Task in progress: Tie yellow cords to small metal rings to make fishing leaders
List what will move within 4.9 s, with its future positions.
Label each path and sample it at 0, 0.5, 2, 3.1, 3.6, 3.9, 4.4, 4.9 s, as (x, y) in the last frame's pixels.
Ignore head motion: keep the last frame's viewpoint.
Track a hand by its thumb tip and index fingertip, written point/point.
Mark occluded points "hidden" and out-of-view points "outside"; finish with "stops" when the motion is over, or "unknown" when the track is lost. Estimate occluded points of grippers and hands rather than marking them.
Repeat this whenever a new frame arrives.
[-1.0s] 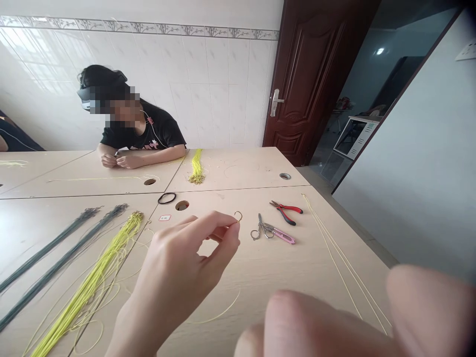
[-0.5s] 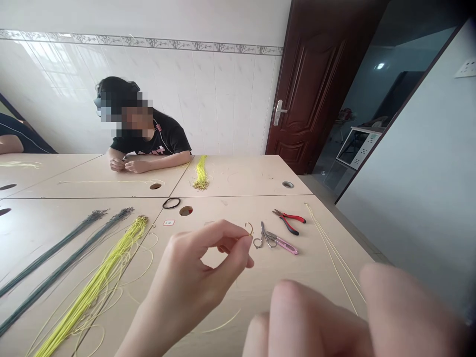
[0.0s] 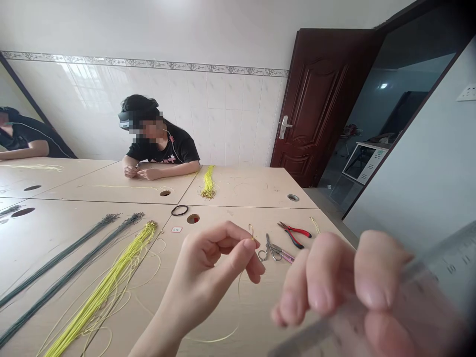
clear plastic ruler: hidden (390, 231) (381, 278) (358, 237) (365, 236) (366, 234) (396, 287) hidden
yellow cord with gold hook: (255, 241) (276, 266) (267, 259) (272, 263) (270, 261) (271, 263) (264, 258) (274, 274)
left hand: (255, 239)/(258, 259) (268, 262)/(278, 288) (261, 259)/(256, 289) (257, 268)/(270, 281) (261, 269)/(267, 290) (260, 265)/(268, 294) (251, 259)/(254, 288) (256, 275)/(264, 305)

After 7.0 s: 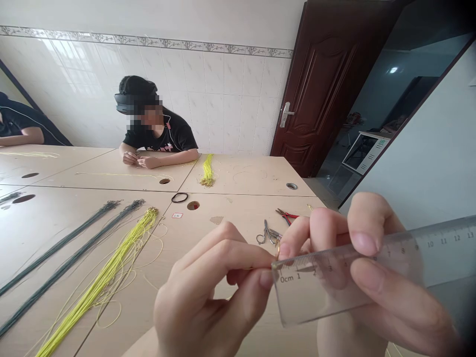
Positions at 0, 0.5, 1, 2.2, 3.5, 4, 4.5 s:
clear plastic ruler: (387, 269) (387, 268) (387, 268) (387, 268) (225, 218) (217, 222) (224, 246)
yellow cord with gold hook: (277, 264) (277, 265) (276, 265) (276, 266) (233, 229) (234, 228) (238, 226)
left hand: (256, 264)/(275, 281) (257, 263)/(279, 279) (259, 263)/(281, 278) (259, 262)/(281, 279) (213, 234)/(233, 245) (221, 237)/(235, 239) (219, 233)/(234, 242)

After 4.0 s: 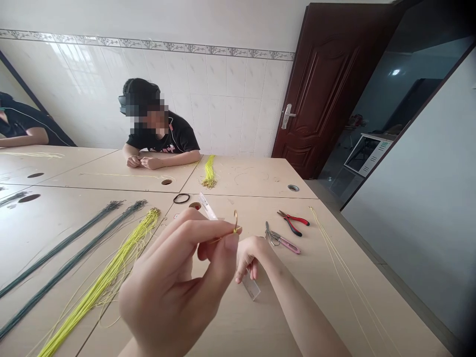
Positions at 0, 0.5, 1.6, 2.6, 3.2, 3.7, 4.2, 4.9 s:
clear plastic ruler: (219, 223) (227, 246) stops
yellow cord with gold hook: (237, 229) (240, 227) (265, 251) (262, 266) (263, 280) stops
left hand: (224, 237)/(238, 239) (222, 234)/(237, 242) (249, 247)/(253, 272) (249, 258)/(262, 282) (249, 272)/(253, 302) (256, 278)/(256, 302) (250, 279)/(254, 308) (251, 276)/(251, 304)
right hand: (230, 248)/(234, 248) (231, 237)/(240, 242) (271, 244)/(271, 263) (270, 262)/(264, 270) (266, 282)/(265, 287) (263, 276)/(257, 283) (263, 277)/(260, 284) (262, 282)/(263, 288)

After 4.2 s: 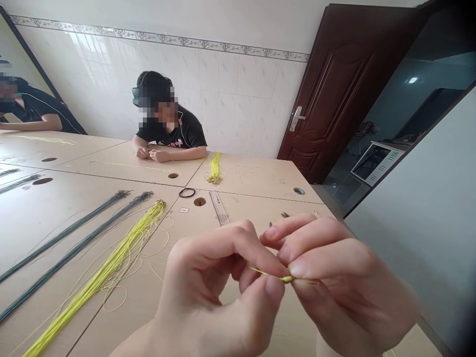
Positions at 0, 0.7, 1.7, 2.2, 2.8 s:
left hand: (272, 274)/(279, 302) (272, 271)/(275, 298) (271, 276)/(266, 300) (269, 278)/(266, 305) (270, 275)/(265, 300)
right hand: (284, 273)/(290, 278) (286, 278)/(293, 283) (287, 278)/(289, 281) (293, 286)/(286, 288) (291, 282)/(287, 282)

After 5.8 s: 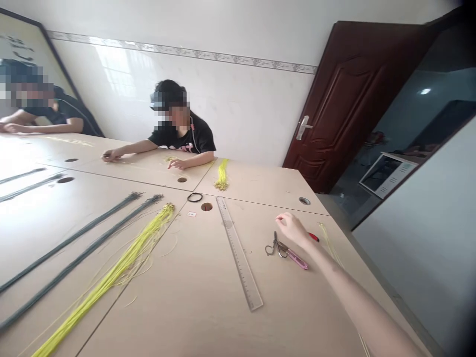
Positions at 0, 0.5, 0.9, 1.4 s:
right hand: (273, 218)/(274, 215) (225, 246)/(225, 240) stops

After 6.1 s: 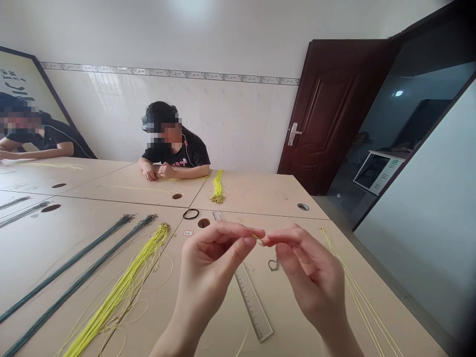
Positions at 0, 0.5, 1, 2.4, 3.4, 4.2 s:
yellow cord with gold hook: (260, 241) (279, 243) (294, 258) (293, 261) (291, 256) (287, 252)
left hand: (254, 237)/(255, 241) (271, 245)/(280, 247) (290, 250)/(287, 271) (291, 259)/(289, 280) (288, 259)/(289, 280) (282, 253)/(283, 270)
right hand: (277, 244)/(267, 241) (289, 253)/(285, 253) (301, 245)/(296, 249) (297, 262)/(292, 271) (296, 257)/(295, 268) (293, 255)/(287, 253)

